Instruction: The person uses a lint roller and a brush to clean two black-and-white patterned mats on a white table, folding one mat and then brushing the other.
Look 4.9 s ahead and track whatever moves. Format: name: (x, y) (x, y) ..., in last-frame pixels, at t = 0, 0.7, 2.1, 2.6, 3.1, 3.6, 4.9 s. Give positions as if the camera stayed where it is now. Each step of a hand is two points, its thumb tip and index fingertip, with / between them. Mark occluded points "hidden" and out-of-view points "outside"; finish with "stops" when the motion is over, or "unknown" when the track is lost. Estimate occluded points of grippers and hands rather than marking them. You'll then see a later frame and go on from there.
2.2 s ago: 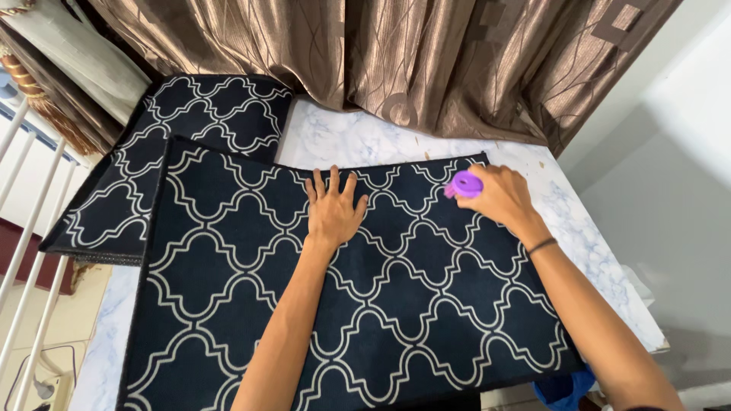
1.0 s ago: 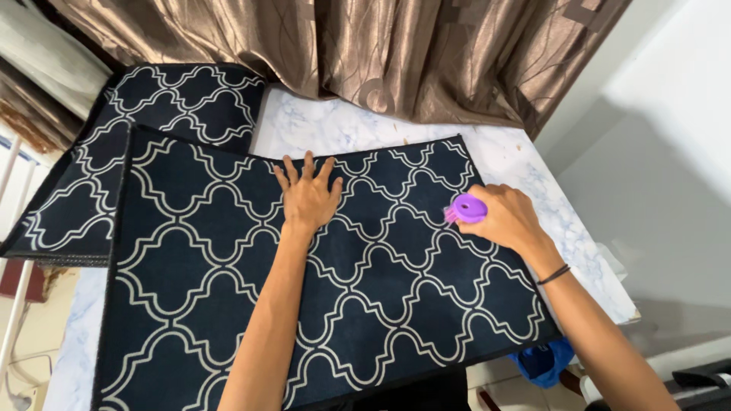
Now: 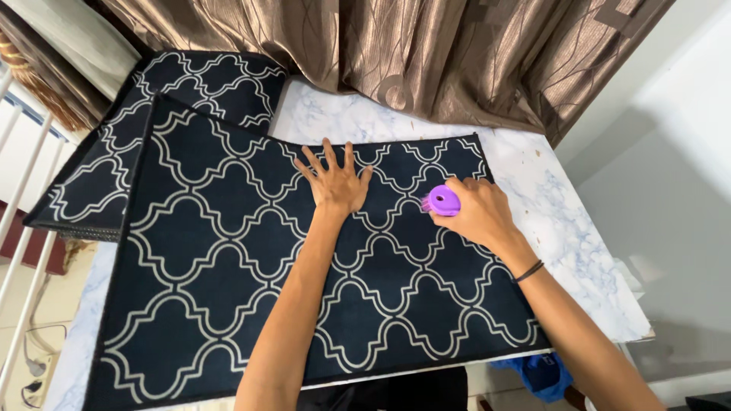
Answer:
purple scrub brush: (444, 201) (422, 165) (404, 140) (402, 131) (405, 177) (402, 187) (363, 168)
black-and-white patterned mat: (324, 257) (317, 239) (305, 238) stops
left hand: (370, 168)/(346, 142) (363, 160)/(348, 136) (351, 164)/(347, 143) (326, 165)/(318, 144) stops
right hand: (434, 212)/(450, 192) (411, 177)/(431, 159) (397, 154)/(413, 130) (396, 142)/(412, 126) (397, 190)/(410, 171) (396, 200)/(401, 166) (359, 185)/(356, 151)

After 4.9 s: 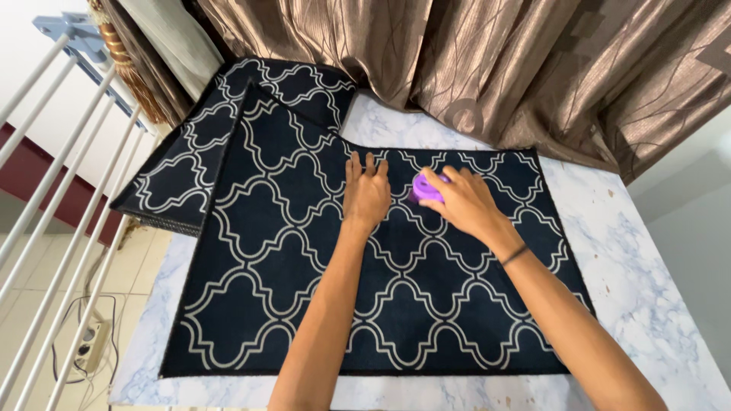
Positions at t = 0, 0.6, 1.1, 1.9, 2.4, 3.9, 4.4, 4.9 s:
purple scrub brush: (428, 187) (412, 186) (414, 222) (408, 197) (412, 252) (425, 174) (436, 238) (452, 212)
right hand: (422, 204)/(424, 169) (411, 199)/(405, 166) (410, 236)/(407, 206) (407, 211)/(395, 183) (409, 274)/(399, 238) (419, 191)/(413, 162) (430, 258)/(416, 229) (449, 227)/(437, 201)

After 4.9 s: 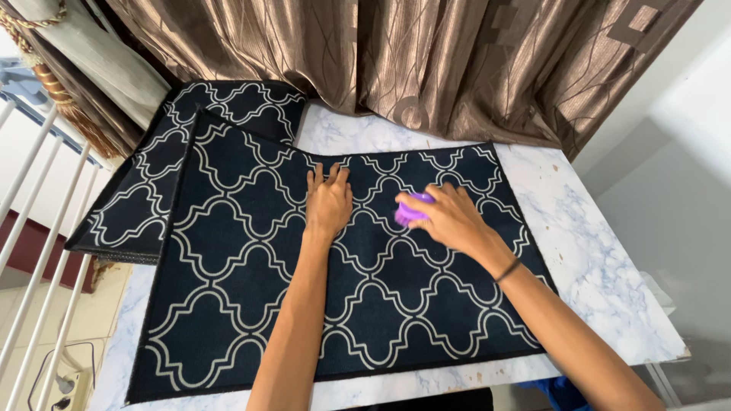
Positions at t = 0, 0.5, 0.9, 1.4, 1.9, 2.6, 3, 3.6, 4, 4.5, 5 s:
purple scrub brush: (412, 209) (411, 195) (429, 250) (423, 180) (438, 219) (435, 172) (443, 183) (462, 207) (454, 159) (483, 245) (472, 198)
left hand: (348, 186)/(345, 170) (347, 186)/(345, 170) (349, 190)/(347, 173) (386, 202)/(376, 176) (383, 201)/(377, 177) (384, 200)/(375, 175) (383, 201)/(376, 177) (384, 202)/(376, 177) (387, 202)/(375, 174) (387, 198)/(376, 172) (390, 203)/(380, 176)
right hand: (412, 224)/(397, 201) (408, 212)/(397, 186) (433, 269)/(411, 240) (425, 193)/(410, 169) (430, 237)/(421, 208) (421, 177)/(445, 167) (427, 190)/(450, 179) (446, 214)/(471, 201) (441, 167)/(464, 157) (465, 251)/(492, 239) (456, 205)/(481, 197)

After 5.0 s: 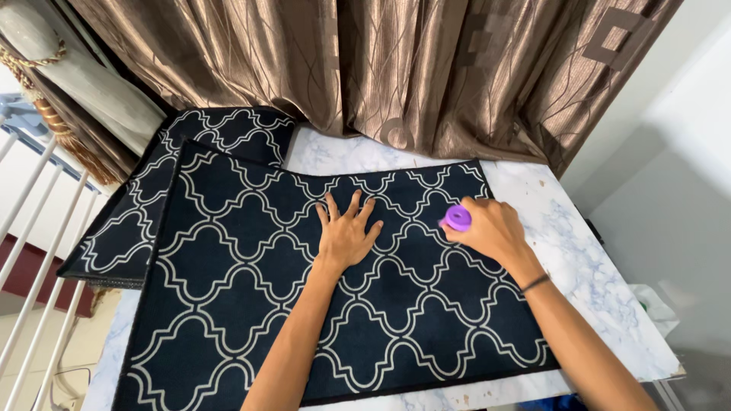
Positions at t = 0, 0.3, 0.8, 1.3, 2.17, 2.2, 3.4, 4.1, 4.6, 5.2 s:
purple scrub brush: (458, 218) (453, 213) (453, 238) (453, 237) (464, 281) (462, 279) (447, 272) (427, 215) (450, 276) (410, 215)
left hand: (380, 225)/(370, 199) (381, 220)/(370, 193) (405, 210)/(395, 189) (408, 215)/(400, 193) (413, 219)/(406, 198) (413, 220)/(406, 198) (405, 221)/(396, 201) (390, 222)/(387, 199) (393, 221)/(387, 199) (383, 221)/(381, 200)
right hand: (442, 225)/(466, 217) (439, 219)/(462, 210) (438, 244)/(463, 234) (440, 244)/(464, 232) (446, 287)/(475, 277) (446, 287)/(475, 277) (431, 277)/(457, 267) (413, 221)/(434, 211) (433, 286)/(457, 275) (396, 223)/(418, 210)

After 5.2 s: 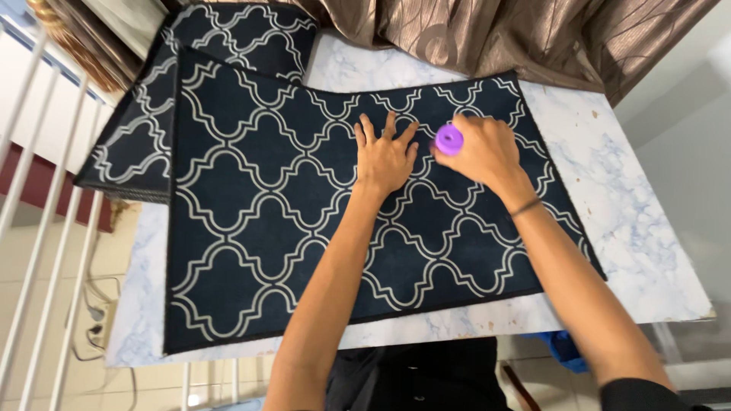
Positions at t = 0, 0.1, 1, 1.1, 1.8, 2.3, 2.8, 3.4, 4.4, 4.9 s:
purple scrub brush: (449, 140) (453, 161) (436, 129) (435, 129) (450, 206) (418, 134) (438, 217) (411, 168) (399, 152) (413, 216)
left hand: (415, 146)/(416, 122) (415, 145)/(413, 122) (409, 145)/(413, 122) (407, 145)/(412, 123) (403, 144)/(413, 123) (395, 143)/(404, 125) (394, 147)/(387, 120) (375, 155)/(375, 131) stops
right hand: (432, 148)/(459, 135) (436, 166)/(462, 154) (421, 140)/(447, 125) (420, 139)/(446, 125) (431, 213)/(460, 202) (406, 148)/(429, 132) (424, 225)/(450, 211) (397, 179)/(423, 163) (388, 163)/(407, 147) (398, 225)/(420, 210)

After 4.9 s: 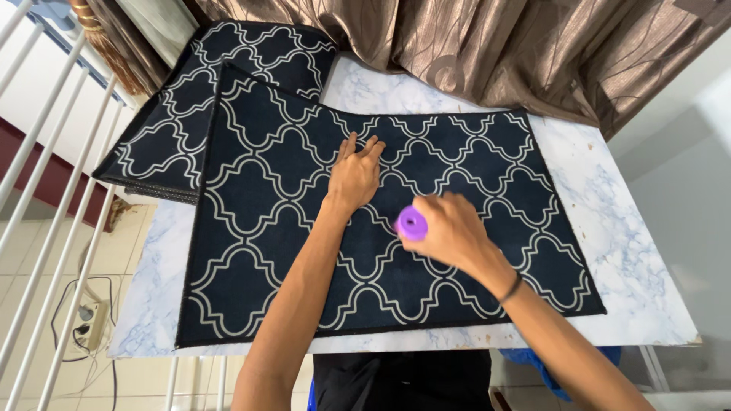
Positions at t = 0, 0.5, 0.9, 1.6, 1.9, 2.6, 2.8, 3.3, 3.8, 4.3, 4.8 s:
purple scrub brush: (412, 224) (406, 181) (408, 184) (426, 170) (430, 188) (433, 178) (431, 169) (447, 232) (442, 165) (466, 236) (468, 166)
left hand: (375, 161)/(380, 142) (374, 162)/(379, 140) (377, 161)/(381, 141) (378, 160)/(383, 140) (377, 161)/(381, 140) (379, 161)/(383, 140) (378, 160)/(382, 141) (400, 159)/(385, 139) (418, 161)/(409, 137) stops
right hand: (398, 232)/(420, 219) (396, 192)/(416, 177) (396, 195)/(419, 177) (414, 181)/(437, 169) (416, 198)/(442, 184) (420, 188)/(443, 175) (420, 179)/(442, 166) (435, 244)/(458, 226) (430, 176)/(450, 164) (450, 247)/(470, 231) (454, 175)/(476, 165)

